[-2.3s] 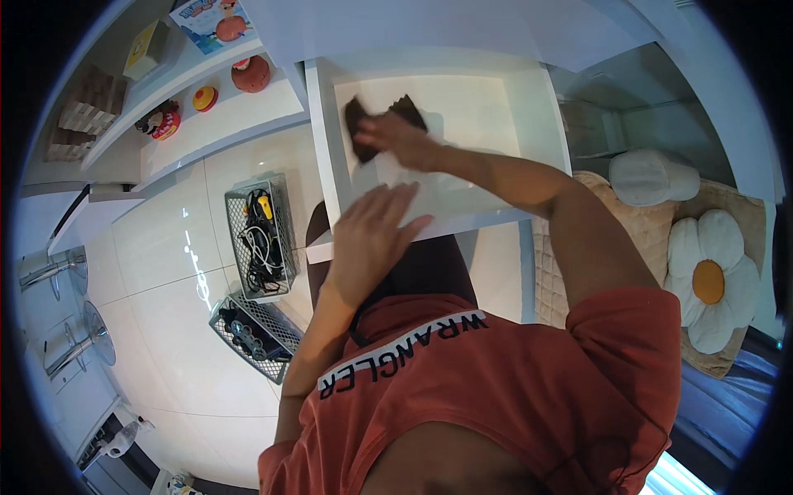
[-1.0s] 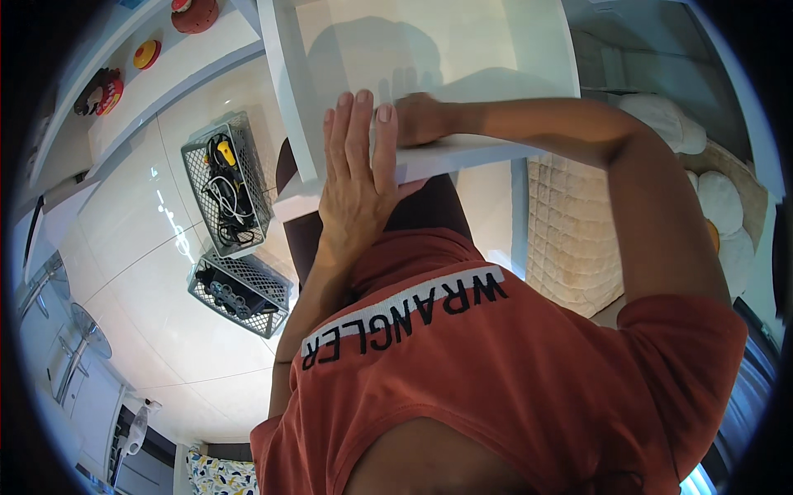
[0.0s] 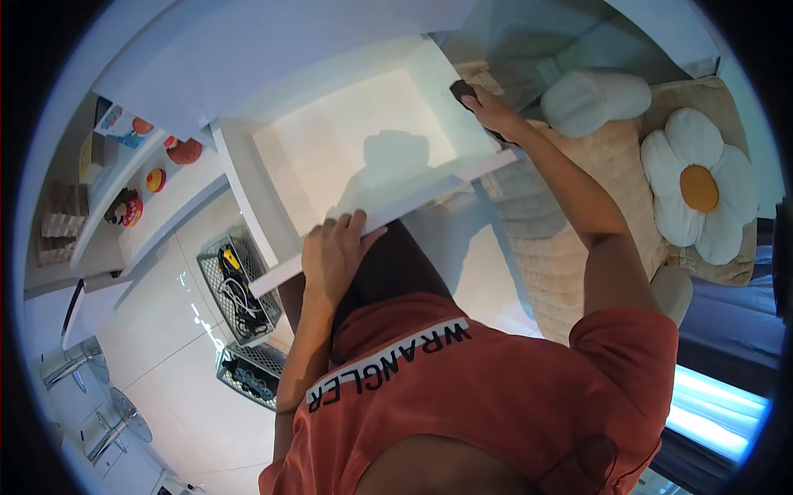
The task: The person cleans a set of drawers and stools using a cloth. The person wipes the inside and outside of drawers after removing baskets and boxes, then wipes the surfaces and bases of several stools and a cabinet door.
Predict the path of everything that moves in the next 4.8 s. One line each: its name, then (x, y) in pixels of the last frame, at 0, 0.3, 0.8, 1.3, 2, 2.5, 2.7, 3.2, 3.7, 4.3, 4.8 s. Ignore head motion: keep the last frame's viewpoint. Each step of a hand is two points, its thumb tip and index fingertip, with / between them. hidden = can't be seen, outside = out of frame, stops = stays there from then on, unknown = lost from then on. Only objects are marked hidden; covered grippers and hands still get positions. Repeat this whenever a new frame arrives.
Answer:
dark brown cloth: (466, 94) (459, 58) (505, 122) (341, 228) (251, 192) (263, 170) (277, 232) (303, 252) (507, 153) (498, 155) (499, 157)
white drawer: (362, 161) (369, 153) (367, 156) (356, 159) (346, 147) (341, 162) (338, 151) (356, 154) stops
gray basket of cables with a yellow tool: (238, 287) (238, 287) (238, 287) (238, 287) (238, 287) (238, 287) (238, 287) (238, 287) (225, 297) (155, 254) (356, 119)
left hand: (381, 233)/(356, 215) (382, 233)/(360, 227) (379, 226)/(357, 217) (299, 238)/(305, 238) (328, 251)/(316, 234) (330, 258)/(319, 236) (331, 262)/(320, 241) (271, 320)/(268, 324) (253, 336)/(252, 333) (132, 378)/(136, 351) (286, 167)/(292, 153)
right hand: (458, 94)/(463, 92) (442, 43)/(433, 58) (497, 103)/(495, 109) (373, 199)/(353, 195) (246, 192)/(242, 167) (257, 193)/(261, 174) (276, 258)/(289, 231) (344, 260)/(304, 255) (520, 169)/(508, 146) (512, 176)/(501, 153) (507, 179)/(500, 158)

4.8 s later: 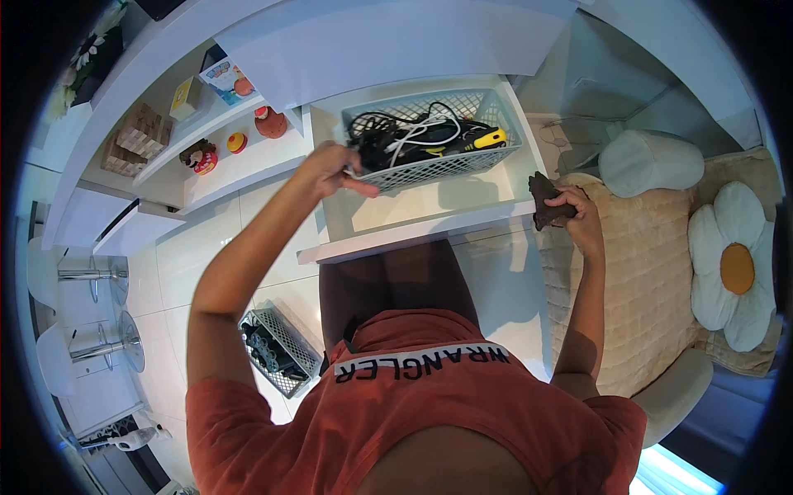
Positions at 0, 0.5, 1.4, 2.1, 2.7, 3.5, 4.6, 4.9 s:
dark brown cloth: (548, 202) (548, 200) (358, 232) (392, 234) (560, 200) (559, 200) (434, 162) (432, 184)
gray basket of cables with a yellow tool: (428, 139) (435, 122) (436, 114) stops
gray basket of game controllers: (278, 350) (278, 350) (284, 346) (208, 301) (429, 163) (447, 180) (467, 183) (467, 183)
black game controller: (268, 346) (271, 344) (275, 340) (193, 286) (426, 151) (459, 175) (422, 165) (388, 166)
left hand: (358, 163)/(366, 154) (381, 141)/(382, 138) (301, 376)/(305, 372) (213, 373)/(209, 350) (291, 195)/(296, 181) (379, 193)/(379, 188) (445, 183)/(438, 157) (401, 195)/(376, 149)
right hand: (552, 224)/(548, 202) (557, 221)/(549, 202) (381, 243)/(353, 238) (398, 264)/(386, 262) (564, 231)/(559, 213) (562, 231)/(557, 215) (446, 171)/(446, 140) (424, 127)/(431, 117)

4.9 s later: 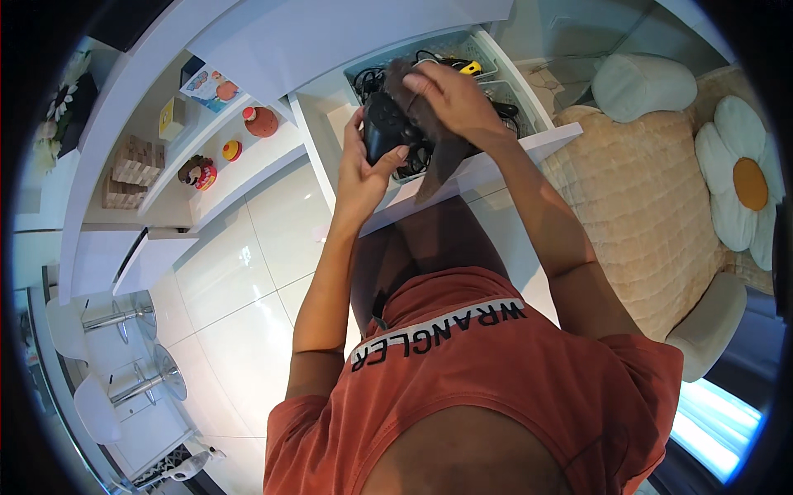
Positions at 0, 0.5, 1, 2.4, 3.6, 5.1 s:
dark brown cloth: (434, 134) (430, 129) (389, 146) (549, 109) (484, 130) (491, 70)
white drawer: (424, 130) (424, 130) (424, 130) (441, 116) (383, 100) (371, 72)
black game controller: (387, 127) (386, 146) (352, 87) (476, 121) (476, 121) hidden
left hand: (405, 148)/(371, 112) (392, 164)/(345, 108) (365, 118)/(360, 108) (449, 176)/(418, 128) (337, 141)/(268, 166) (304, 107)/(285, 125)
right hand: (413, 80)/(417, 71) (412, 85)/(411, 83) (394, 109)/(390, 94) (526, 67)/(525, 81) (481, 87)/(481, 94) (473, 50)/(489, 39)

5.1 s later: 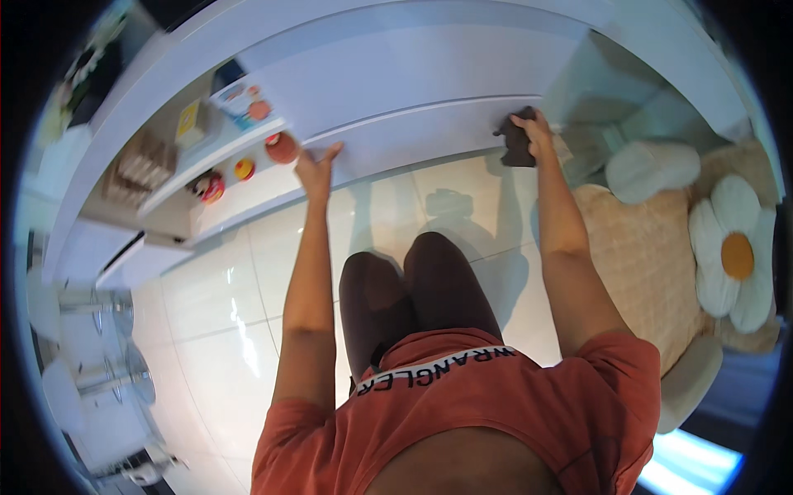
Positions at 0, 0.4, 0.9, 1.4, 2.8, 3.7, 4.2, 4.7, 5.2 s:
dark brown cloth: (517, 139) (513, 143) (463, 119) (197, 260) (111, 344) (61, 392) (84, 411) (81, 392) (60, 369)
white drawer: (421, 134) (403, 139) (392, 187) (392, 187) hidden hidden hidden hidden hidden
left hand: (336, 145)/(311, 158) (344, 143)/(318, 147) (338, 286)/(306, 287) (315, 377)/(307, 380) (106, 346)/(110, 345) unknown
right hand: (505, 117)/(520, 106) (509, 113)/(524, 104) (467, 96)/(476, 92) (177, 274)/(158, 264) (102, 342)/(88, 316) (61, 393)/(61, 400) (78, 399)/(77, 406) (73, 378)/(72, 380) (58, 373)/(61, 367)

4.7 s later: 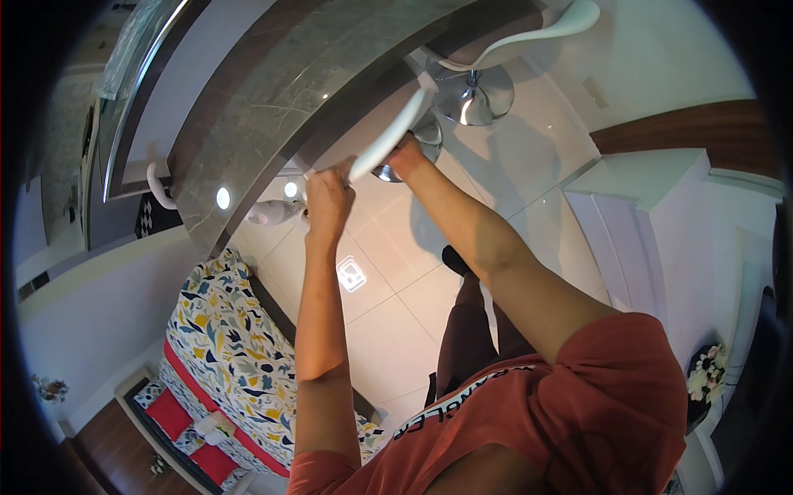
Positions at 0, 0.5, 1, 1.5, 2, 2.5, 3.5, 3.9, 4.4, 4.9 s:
dark brown cloth: (394, 153) (430, 114) (339, 235) (443, 95) (378, 129) (543, 31) (491, 120) (535, 34) (484, 149) (560, 143)
white bar stool with chrome base: (378, 134) (378, 195) (384, 210) (387, 202) (386, 201) (389, 189) stops
white bar stool with chrome base: (508, 37) (508, 37) (508, 37) (508, 37) (508, 37) (520, 32) (533, 119) (526, 126) stops
left hand: (344, 183)/(359, 153) (376, 292)/(382, 267) (389, 295)/(387, 275) (394, 291)/(394, 274) (389, 296)/(392, 276) (488, 224)/(463, 193) (521, 176)/(517, 178) (508, 175)/(503, 172) (524, 183)/(521, 175) (526, 179)/(520, 169)
right hand: (399, 117)/(384, 109) (420, 113)/(419, 98) (373, 251)/(356, 250) (451, 119)/(441, 121) (395, 160)/(380, 146) (548, 34)/(534, 18) (523, 166)/(498, 136) (519, 44)/(518, 33) (516, 152)/(498, 153) (572, 159)/(567, 154)

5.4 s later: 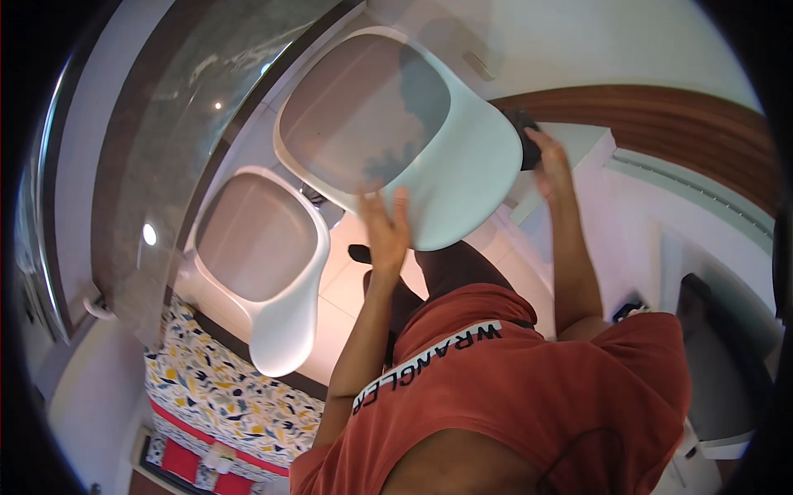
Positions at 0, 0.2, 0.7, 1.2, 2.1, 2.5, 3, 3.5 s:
dark brown cloth: (525, 140) (494, 150) (422, 176) (430, 140) (319, 211) (299, 227) (298, 233) hidden
white bar stool with chrome base: (260, 254) (260, 254) (260, 254) (260, 254) (261, 254) (259, 287) (259, 299) (242, 282)
white bar stool with chrome base: (390, 136) (389, 134) (382, 123) (378, 111) (386, 133) stops
left hand: (408, 199)/(377, 185) (477, 237)/(462, 187) (458, 224)/(442, 176) (439, 209)/(438, 175) (303, 319)/(297, 299) (280, 383)/(283, 368) (270, 375)/(263, 378) (245, 374)/(239, 379)
right hand: (530, 124)/(520, 118) (480, 133)/(464, 126) (407, 193)/(407, 177) (442, 141)/(441, 129) (315, 227)/(314, 213) (298, 246)/(294, 232) (287, 224)/(281, 218) (300, 256)/(290, 250)

